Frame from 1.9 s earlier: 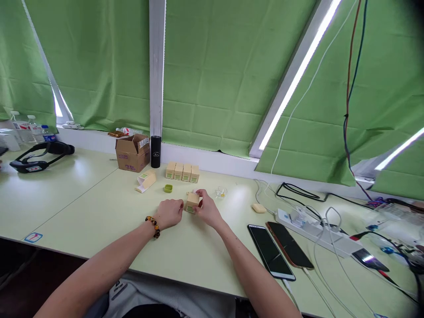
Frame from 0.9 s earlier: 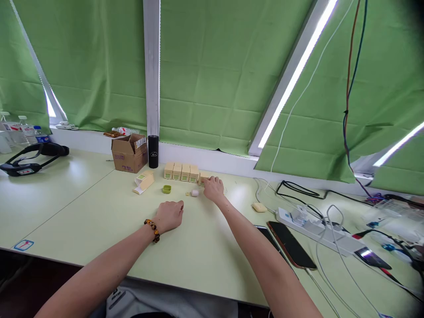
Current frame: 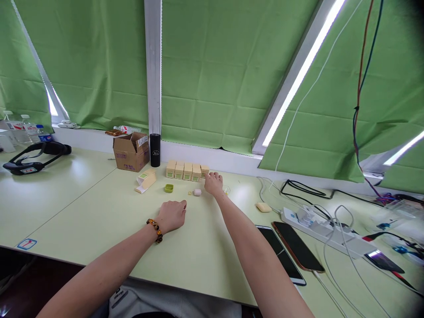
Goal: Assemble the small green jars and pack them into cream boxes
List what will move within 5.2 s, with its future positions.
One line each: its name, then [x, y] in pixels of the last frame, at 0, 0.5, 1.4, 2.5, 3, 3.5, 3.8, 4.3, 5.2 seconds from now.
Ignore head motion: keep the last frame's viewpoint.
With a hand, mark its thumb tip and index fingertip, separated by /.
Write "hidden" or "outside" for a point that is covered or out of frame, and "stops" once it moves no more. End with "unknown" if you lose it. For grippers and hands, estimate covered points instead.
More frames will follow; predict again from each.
green jar lid: [169, 188] [169, 188] [169, 187] [183, 193] [181, 192] [183, 195] [187, 201] stops
small yellow looped pin: [190, 193] [190, 193] [190, 193] hidden hidden [193, 201] [192, 205] [197, 200] [195, 202]
left hand: [183, 210]/[183, 211] [183, 210]/[183, 211] [174, 190]/[164, 187] [178, 191]/[184, 193] [177, 188]/[180, 196] [180, 192]/[183, 197] [185, 197]/[187, 199] [188, 204]/[190, 193] [184, 199]/[191, 196]
right hand: [208, 184]/[204, 178] [212, 185]/[207, 180] [197, 211]/[195, 209] [195, 196]/[193, 197] [191, 192]/[189, 194] [194, 200]/[191, 202] [195, 203]/[193, 203] [201, 200]/[200, 200] [196, 204]/[195, 197]

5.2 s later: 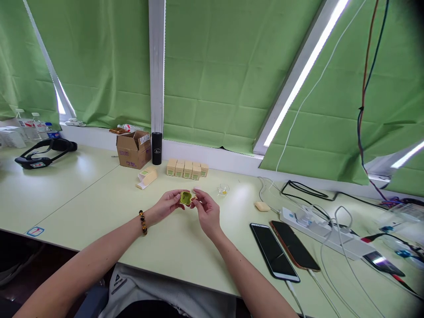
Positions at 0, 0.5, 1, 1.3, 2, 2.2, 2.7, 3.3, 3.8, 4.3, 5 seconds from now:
small yellow looped pin: [193, 198] [190, 202] [190, 204] [190, 204] [187, 201] [186, 201] [184, 198] [184, 197] [183, 197] [184, 196] hidden
left hand: [182, 195]/[190, 193] [185, 199]/[192, 195] [186, 201]/[193, 196] [187, 204]/[192, 198] [187, 199]/[188, 191] [188, 203]/[187, 191] [186, 198]/[184, 200] [186, 197]/[184, 200] [186, 196]/[183, 199] [184, 194]/[182, 197] [185, 202]/[186, 189]
right hand: [194, 200]/[193, 193] [193, 203]/[189, 201] [191, 203]/[190, 203] [191, 204]/[189, 206] [190, 207]/[193, 192] [189, 206]/[191, 194] [190, 205]/[191, 195] [190, 204]/[191, 194] [191, 204]/[191, 194] [192, 204]/[192, 193] [194, 205]/[192, 190]

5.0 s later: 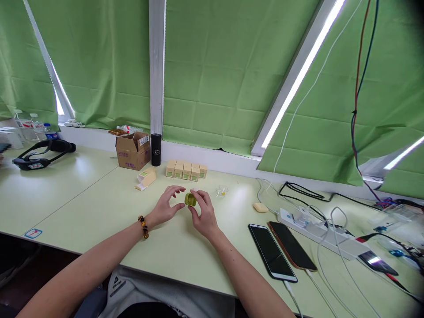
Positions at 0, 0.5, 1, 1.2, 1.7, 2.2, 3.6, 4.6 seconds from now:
green jar lid: [190, 200] [188, 199] [188, 199] [188, 199] [188, 199] [192, 195] [179, 190] [181, 193]
small yellow looped pin: hidden hidden hidden hidden hidden [188, 203] [173, 189] [174, 192]
left hand: [184, 203]/[185, 190] [186, 204]/[188, 193] [185, 204]/[188, 193] [186, 204]/[188, 193] [185, 204]/[188, 193] [183, 202]/[187, 190] [180, 194]/[181, 186] [183, 200]/[182, 188]
right hand: [193, 206]/[191, 191] [191, 206]/[186, 200] [191, 206]/[186, 200] [191, 206]/[186, 202] [192, 206]/[185, 200] [196, 197]/[192, 198] [196, 194]/[197, 189] [193, 203]/[197, 197]

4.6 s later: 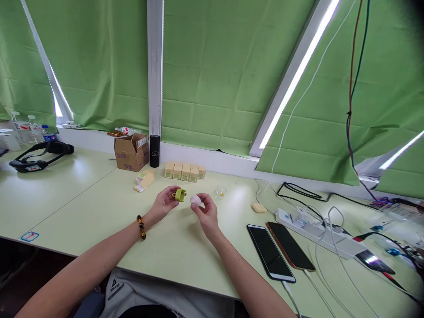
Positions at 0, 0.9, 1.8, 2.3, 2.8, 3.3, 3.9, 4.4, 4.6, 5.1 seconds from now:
green jar lid: [180, 194] [182, 197] [186, 203] [184, 199] [183, 203] [183, 201] stops
small yellow looped pin: [173, 193] [175, 196] [180, 201] hidden hidden hidden hidden hidden hidden hidden
pale pink jar insert: [195, 201] [194, 200] [191, 205] [189, 203] [187, 207] [186, 205] stops
left hand: [181, 202]/[180, 189] [183, 204]/[184, 192] [185, 210]/[189, 196] [186, 208]/[188, 191] [187, 204]/[192, 205] [187, 204]/[193, 201] stops
right hand: [192, 205]/[196, 198] [191, 201]/[191, 198] [190, 201]/[185, 204] [190, 202]/[184, 209] [186, 210]/[184, 199] [187, 209]/[185, 199] [188, 208]/[186, 197] stops

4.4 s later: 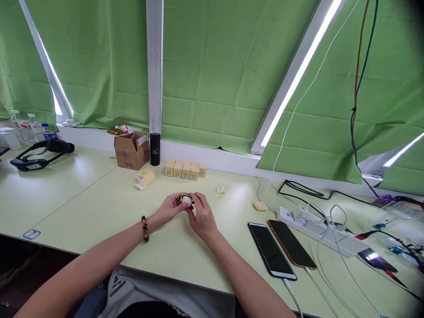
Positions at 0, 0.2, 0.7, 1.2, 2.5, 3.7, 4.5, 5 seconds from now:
green jar lid: [185, 198] [186, 199] [187, 198] [192, 200] [180, 192] [176, 189] [178, 188] [183, 193]
pale pink jar insert: [186, 202] [186, 202] [187, 201] [190, 195] hidden [178, 193] [180, 193] [184, 199]
clear jar with yellow knob: [221, 190] [221, 190] [221, 190] [221, 190] [218, 189] [194, 206] [190, 203] [188, 205]
left hand: [189, 203]/[193, 197] [189, 203]/[193, 198] [188, 203]/[193, 196] [184, 205]/[187, 189] [183, 198]/[180, 186] [178, 193]/[176, 184] [176, 190]/[179, 185] [179, 196]/[185, 189]
right hand: [188, 206]/[188, 192] [189, 205]/[187, 195] [188, 206]/[189, 195] [194, 199]/[193, 192] [221, 195]/[218, 192] [204, 206]/[192, 195] [187, 209]/[189, 196] [179, 212]/[192, 201]

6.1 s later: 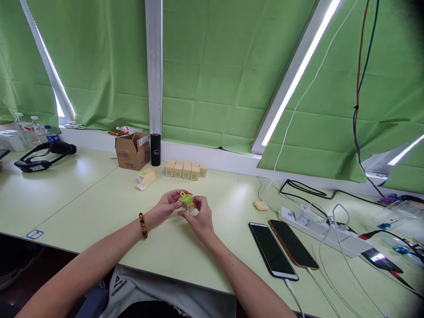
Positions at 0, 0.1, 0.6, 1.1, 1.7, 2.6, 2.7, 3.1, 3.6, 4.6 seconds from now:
green jar lid: [186, 200] [187, 200] [193, 195] [189, 197] [193, 194] [197, 190] [197, 190] [195, 196] [193, 201] hidden
small yellow looped pin: [183, 194] [183, 194] [193, 189] [189, 191] hidden hidden hidden hidden hidden hidden
clear jar with yellow knob: [189, 206] [189, 206] [193, 201] [189, 203] [191, 199] [197, 196] [199, 195] [198, 200] [195, 207] hidden
open cream box: [146, 179] [146, 179] [146, 179] [146, 179] [146, 179] [148, 178] [148, 178] [148, 176] [152, 179] [193, 190]
left hand: [183, 203]/[188, 194] [182, 203]/[188, 191] [185, 202]/[186, 189] [185, 206]/[189, 194] [176, 197]/[179, 185] [146, 173]/[138, 167] [146, 175]/[136, 170] [146, 181]/[140, 173] [155, 182]/[148, 173] [185, 192]/[184, 179]
right hand: [180, 211]/[192, 201] [180, 210]/[192, 201] [194, 200]/[198, 191] [196, 199]/[194, 195] [194, 198]/[198, 194] [202, 195]/[204, 187] [199, 197]/[206, 186] [195, 202]/[197, 192] [192, 208]/[196, 197] [197, 200]/[196, 187]

